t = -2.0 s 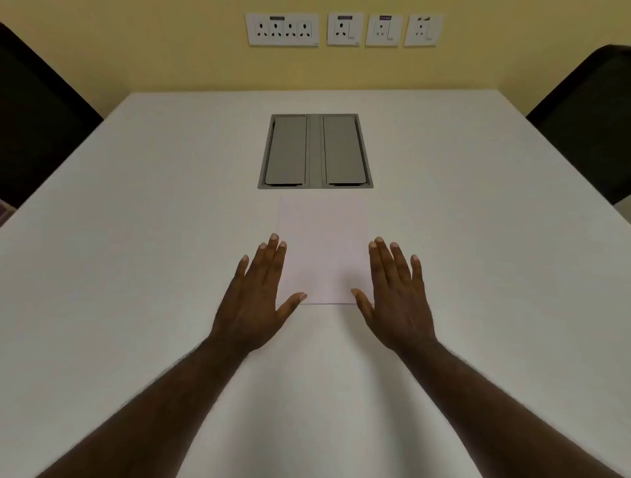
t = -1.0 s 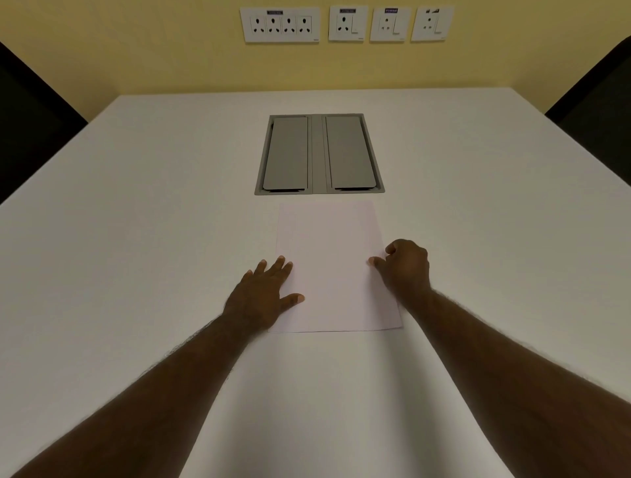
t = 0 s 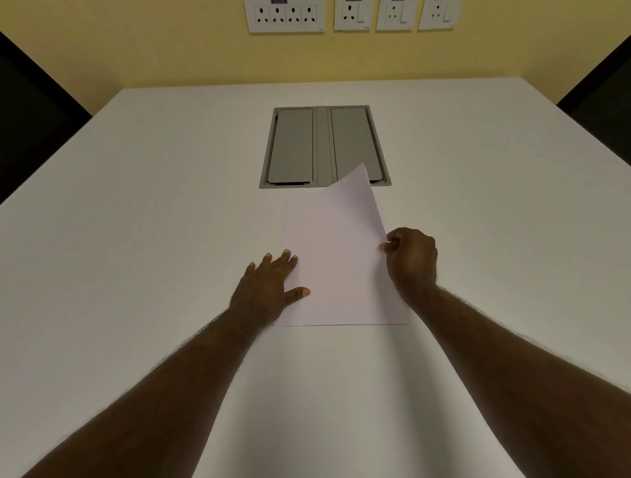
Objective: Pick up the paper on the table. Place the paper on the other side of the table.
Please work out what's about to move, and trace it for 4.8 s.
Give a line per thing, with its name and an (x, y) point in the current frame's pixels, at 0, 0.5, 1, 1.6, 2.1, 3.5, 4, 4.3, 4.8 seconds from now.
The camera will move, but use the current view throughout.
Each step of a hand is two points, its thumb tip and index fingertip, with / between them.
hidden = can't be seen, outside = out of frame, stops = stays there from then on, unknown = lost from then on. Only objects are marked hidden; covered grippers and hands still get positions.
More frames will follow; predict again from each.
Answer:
white paper sheet: (337, 253) (335, 254) (341, 250) (353, 200) hidden hidden hidden outside outside
left hand: (307, 285)/(294, 251) (307, 285)/(293, 251) (307, 287)/(289, 247) (262, 187)/(259, 168) unknown
right hand: (399, 247)/(389, 239) (390, 243)/(385, 230) (385, 238)/(387, 236) (430, 203)/(426, 196) unknown

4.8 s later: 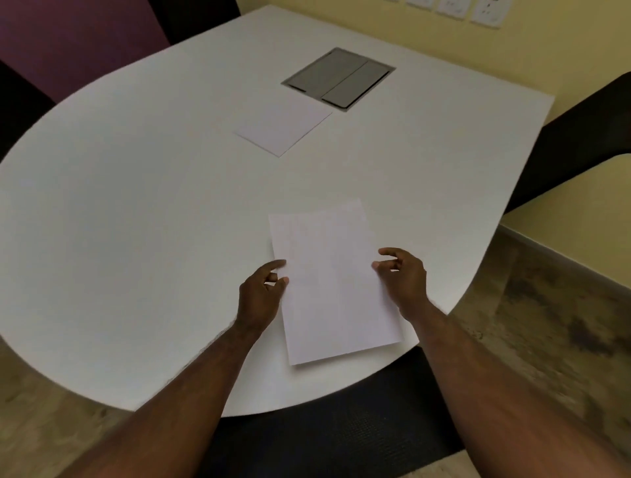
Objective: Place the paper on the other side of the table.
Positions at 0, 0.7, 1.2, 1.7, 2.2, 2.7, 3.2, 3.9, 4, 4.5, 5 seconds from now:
white paper sheet: (331, 280) (308, 305) (322, 302) stops
left hand: (285, 280)/(284, 260) (274, 311)/(258, 286) (264, 297)/(243, 270) (75, 199)/(57, 157) outside outside (105, 70)/(118, 37) (218, 101)/(227, 80) (233, 108)/(242, 90) (256, 129)/(265, 115) (256, 128)/(264, 115)
right hand: (374, 265)/(377, 255) (342, 289)/(343, 275) (330, 273)/(342, 245) (197, 169)/(216, 134) outside/(22, 68) (89, 83)/(123, 58) (169, 86)/(199, 73) (251, 116)/(273, 103) (261, 124)/(283, 108) (286, 130)/(310, 127) (297, 131)/(301, 128)

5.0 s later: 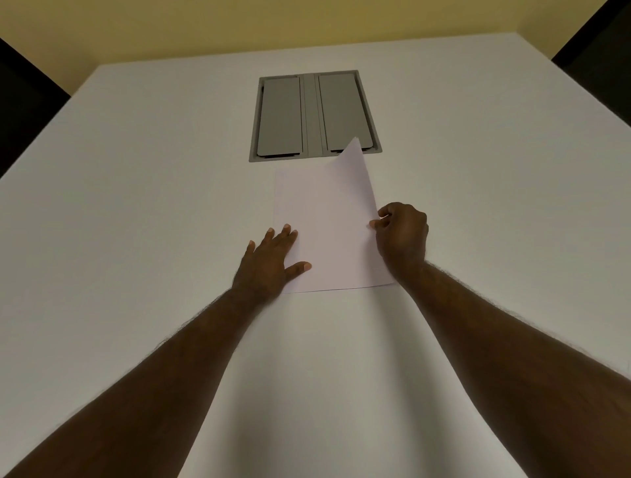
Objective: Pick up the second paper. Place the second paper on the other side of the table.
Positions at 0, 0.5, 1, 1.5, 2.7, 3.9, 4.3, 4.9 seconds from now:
white paper sheet: (327, 223) (327, 222) (325, 194) (411, 134) hidden hidden hidden outside
left hand: (307, 261)/(291, 228) (307, 260)/(292, 227) (294, 236)/(259, 203) (260, 159)/(259, 130) unknown
right hand: (383, 223)/(381, 215) (378, 219)/(376, 214) (382, 209)/(387, 202) (568, 186)/(585, 165) unknown

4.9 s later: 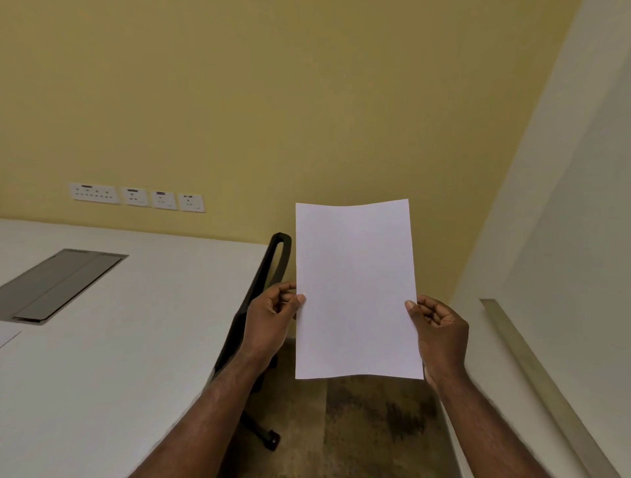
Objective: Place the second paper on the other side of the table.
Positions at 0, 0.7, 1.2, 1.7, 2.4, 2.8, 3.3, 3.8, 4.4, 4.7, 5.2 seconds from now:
white paper sheet: (356, 291) (294, 218) (220, 216) (184, 250) (186, 300) stops
left hand: (301, 293)/(300, 282) (268, 229)/(252, 214) (198, 231)/(194, 225) (165, 263)/(164, 262) (183, 315)/(163, 317) (185, 314)/(164, 318) (180, 303)/(154, 307) (153, 314)/(110, 320) outside unknown
right hand: (405, 300)/(411, 292) (320, 214)/(320, 209) (242, 208)/(241, 205) (202, 239)/(198, 233) (203, 288)/(193, 284) (202, 287)/(192, 283) (192, 278)/(180, 270) (140, 282)/(117, 275) outside unknown

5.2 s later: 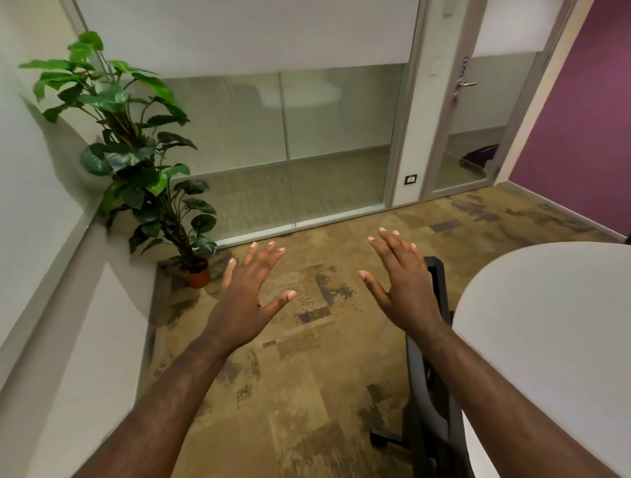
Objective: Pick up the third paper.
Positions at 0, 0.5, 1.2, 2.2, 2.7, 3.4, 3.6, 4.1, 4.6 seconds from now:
left hand: (292, 288)/(282, 245) (309, 186)/(310, 172) (410, 146)/(414, 141) (591, 186)/(614, 181) outside outside outside outside outside
right hand: (364, 269)/(371, 238) (367, 194)/(373, 185) (453, 162)/(461, 156) (597, 211)/(622, 213) outside outside outside outside outside

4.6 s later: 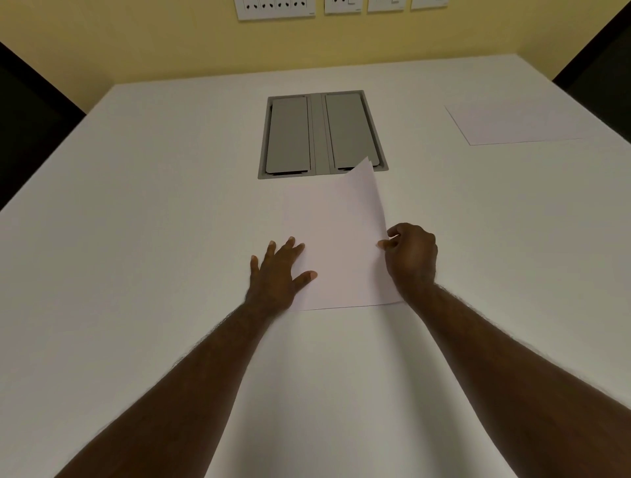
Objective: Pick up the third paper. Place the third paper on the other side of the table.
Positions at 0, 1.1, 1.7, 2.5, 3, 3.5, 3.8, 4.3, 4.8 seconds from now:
white paper sheet: (337, 241) (317, 186) hidden hidden hidden outside outside outside outside
left hand: (313, 269)/(300, 241) (204, 186)/(181, 133) unknown
right hand: (394, 245)/(390, 233) (417, 223)/(426, 204) unknown

